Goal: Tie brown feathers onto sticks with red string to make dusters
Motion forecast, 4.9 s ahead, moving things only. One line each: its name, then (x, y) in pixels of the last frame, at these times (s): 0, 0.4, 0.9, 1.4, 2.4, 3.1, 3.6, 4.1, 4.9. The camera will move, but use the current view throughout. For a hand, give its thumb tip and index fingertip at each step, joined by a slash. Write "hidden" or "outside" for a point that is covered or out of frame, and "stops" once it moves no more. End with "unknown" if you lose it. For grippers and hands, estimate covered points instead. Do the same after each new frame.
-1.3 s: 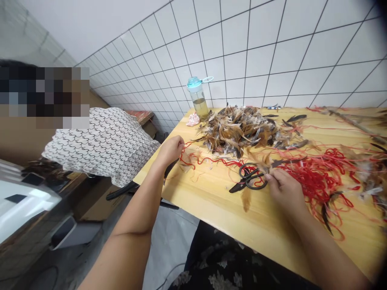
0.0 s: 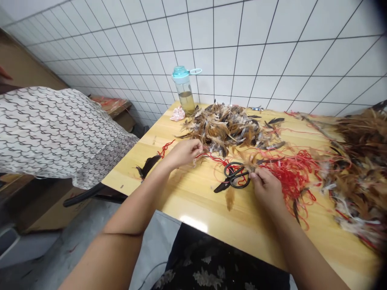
black scissors: (233, 178) (233, 178) (233, 178) (240, 174) (206, 156) (212, 158) (208, 156) (168, 134) (186, 140)
strand of red string: (219, 160) (238, 174) (239, 172) (260, 167) (227, 165) (288, 138) (258, 135) (259, 151) (205, 154)
small brown feather: (247, 160) (237, 155) hidden hidden hidden hidden hidden hidden hidden
long black feather: (262, 162) (257, 163) (256, 166) (254, 164) (221, 180) stops
left hand: (199, 151)/(201, 153) (234, 168)/(233, 168) (225, 145)/(221, 140) (235, 175)/(236, 169) (217, 163)/(218, 160) (225, 165)/(225, 156) (223, 160)/(219, 156) (184, 136)/(180, 136) (199, 148)/(197, 146)
right hand: (253, 173)/(256, 183) (242, 171)/(241, 178) (265, 164)/(261, 168) (266, 167)/(261, 169) (235, 164)/(236, 166) (326, 126)/(323, 128) (281, 133)/(285, 136) (313, 149)/(320, 151) (211, 160)/(210, 152)

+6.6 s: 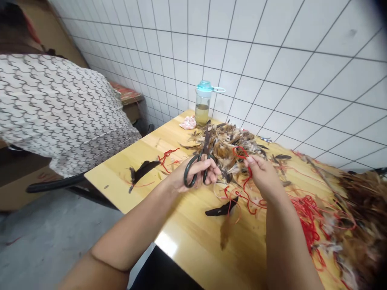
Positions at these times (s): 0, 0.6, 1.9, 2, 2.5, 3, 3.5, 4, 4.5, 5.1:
black scissors: (201, 160) (221, 193) (206, 168) (205, 168) (197, 163) (192, 154) (179, 144) (209, 160) (198, 151) (212, 167)
strand of red string: (243, 159) (246, 158) (237, 164) (227, 168) (216, 175) (218, 166) (224, 162) (219, 171) (240, 167) (223, 182)
left hand: (212, 162)/(215, 168) (226, 196)/(238, 210) (223, 174)/(224, 173) (222, 174)/(223, 173) (217, 168)/(212, 167) (211, 162)/(203, 159) (197, 150)/(191, 148) (221, 174)/(213, 169) (209, 161)/(205, 154) (223, 178)/(220, 173)
right hand: (246, 158)/(247, 169) (252, 160)/(254, 171) (248, 166)/(247, 175) (238, 170)/(236, 177) (222, 172)/(220, 174) (227, 167)/(226, 173) (234, 165)/(234, 171) (225, 171)/(225, 176) (250, 165)/(246, 171) (224, 174)/(222, 176)

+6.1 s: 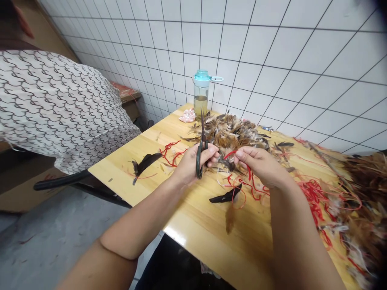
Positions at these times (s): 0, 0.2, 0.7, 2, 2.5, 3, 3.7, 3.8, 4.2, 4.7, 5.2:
black scissors: (201, 147) (217, 163) (226, 180) (218, 168) (214, 157) (183, 134) (220, 157) (222, 159) (203, 144) (220, 171) (227, 180)
strand of red string: (232, 154) (247, 147) (250, 145) (239, 168) (232, 162) (222, 151) (227, 162) (230, 174) (227, 151) (249, 154) (247, 151)
left hand: (220, 149)/(219, 152) (230, 167)/(235, 177) (239, 185)/(245, 198) (231, 163)/(236, 176) (233, 165)/(231, 159) (199, 139)/(195, 138) (228, 166)/(224, 160) (229, 169)/(224, 165) (214, 150)/(210, 150) (237, 182)/(236, 181) (243, 189)/(243, 197)
right hand: (234, 152)/(235, 164) (249, 145)/(249, 157) (253, 143)/(251, 154) (242, 167)/(247, 177) (236, 159)/(238, 170) (237, 156)/(239, 166) (229, 159)/(227, 167) (227, 161)/(223, 167) (238, 155)/(239, 165) (254, 148)/(252, 156) (255, 147)/(252, 154)

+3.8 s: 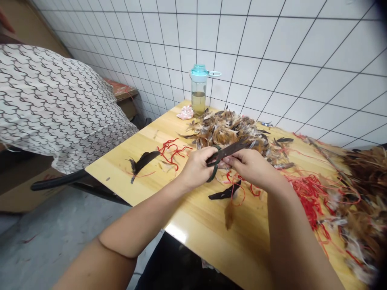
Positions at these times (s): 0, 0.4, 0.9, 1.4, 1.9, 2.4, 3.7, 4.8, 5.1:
black scissors: (221, 155) (201, 140) (219, 167) (226, 177) (224, 175) (225, 177) (222, 181) (223, 185) (223, 182)
strand of red string: (229, 171) (225, 148) (249, 150) (247, 147) (242, 151) (241, 150) (243, 150) (246, 159) (245, 157)
left hand: (228, 165)/(222, 162) (212, 147)/(208, 146) (236, 179)/(235, 178) (242, 186)/(242, 194) (242, 184)/(240, 191) (239, 189)/(240, 199) (231, 180)/(241, 207) (235, 196)/(243, 213) (235, 189)/(240, 207)
right hand: (226, 157)/(222, 164) (237, 151)/(238, 161) (254, 143)/(252, 152) (254, 142)/(251, 150) (248, 146)/(244, 152) (243, 158)/(234, 140) (237, 163)/(237, 171) (237, 172)/(225, 170) (235, 162)/(246, 174)

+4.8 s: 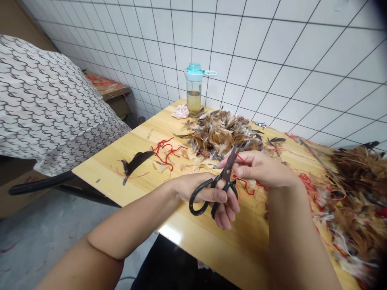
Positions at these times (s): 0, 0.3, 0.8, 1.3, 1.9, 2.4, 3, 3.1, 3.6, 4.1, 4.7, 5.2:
black scissors: (219, 185) (219, 182) (218, 179) (209, 155) (183, 134) (171, 123) (212, 151) (208, 150) (192, 141) (227, 169) (225, 169) (223, 167)
strand of red string: (241, 159) (240, 157) (235, 162) (231, 162) (228, 156) (233, 156) (222, 163) (221, 163) (247, 146) (264, 148) (239, 146) (247, 141)
left hand: (230, 196)/(239, 213) (230, 189)/(236, 206) (231, 180)/(241, 201) (226, 162)/(226, 159) (200, 138)/(197, 143) (179, 129)/(177, 124) (224, 162)/(219, 158) (220, 157)/(215, 157) (209, 145)/(206, 145) (222, 176)/(217, 178) (219, 173)/(219, 176) (218, 171)/(216, 175)
right hand: (233, 172)/(221, 170) (231, 162)/(241, 173) (228, 169)/(240, 178) (226, 163)/(235, 175) (222, 161)/(224, 173) (224, 158)/(229, 169) (217, 165)/(219, 174) (215, 165)/(219, 173) (248, 140)/(245, 154) (265, 132)/(244, 139) (245, 151)/(227, 153) (252, 141)/(230, 146)

